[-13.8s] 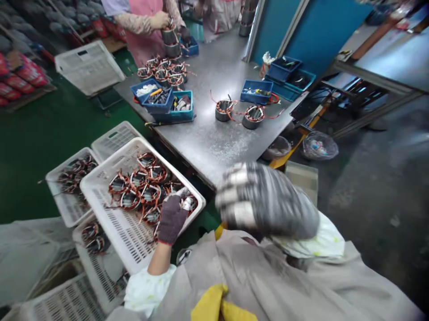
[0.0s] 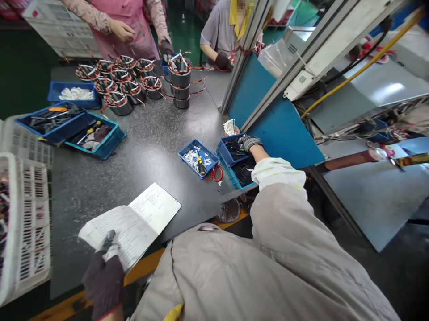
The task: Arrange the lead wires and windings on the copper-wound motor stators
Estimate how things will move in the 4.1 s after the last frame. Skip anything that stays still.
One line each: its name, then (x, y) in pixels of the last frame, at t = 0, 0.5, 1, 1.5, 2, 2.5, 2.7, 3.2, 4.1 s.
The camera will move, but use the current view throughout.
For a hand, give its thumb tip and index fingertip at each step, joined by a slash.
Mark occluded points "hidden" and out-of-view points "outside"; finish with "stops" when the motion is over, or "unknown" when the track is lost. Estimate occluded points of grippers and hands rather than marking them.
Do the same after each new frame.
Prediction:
open handwritten notebook: (131, 223) (129, 229) (123, 224) (118, 226) (125, 222) stops
blue pen: hidden hidden (174, 176) (146, 208) (147, 209) (152, 204) (152, 199) (146, 205) (144, 207)
left hand: (115, 250)/(109, 234) (103, 260)/(103, 249) (100, 256)/(95, 248) (123, 246)/(108, 239) (147, 231)/(143, 222) (146, 231)/(141, 220) stops

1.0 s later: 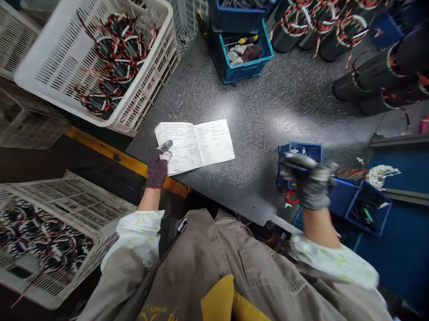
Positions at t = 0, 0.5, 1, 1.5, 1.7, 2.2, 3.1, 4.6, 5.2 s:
blue pen: (298, 163) (223, 154) (222, 156) (230, 156) (234, 153) (224, 151) (221, 152) stops
left hand: (169, 152)/(169, 144) (185, 163)/(182, 148) (204, 170)/(206, 160) stops
right hand: (324, 161)/(276, 165) (213, 147)/(212, 147) (210, 150)/(214, 150) (218, 149)/(222, 150) (221, 148)/(226, 148) (212, 147)/(214, 147) (208, 147)/(212, 148) stops

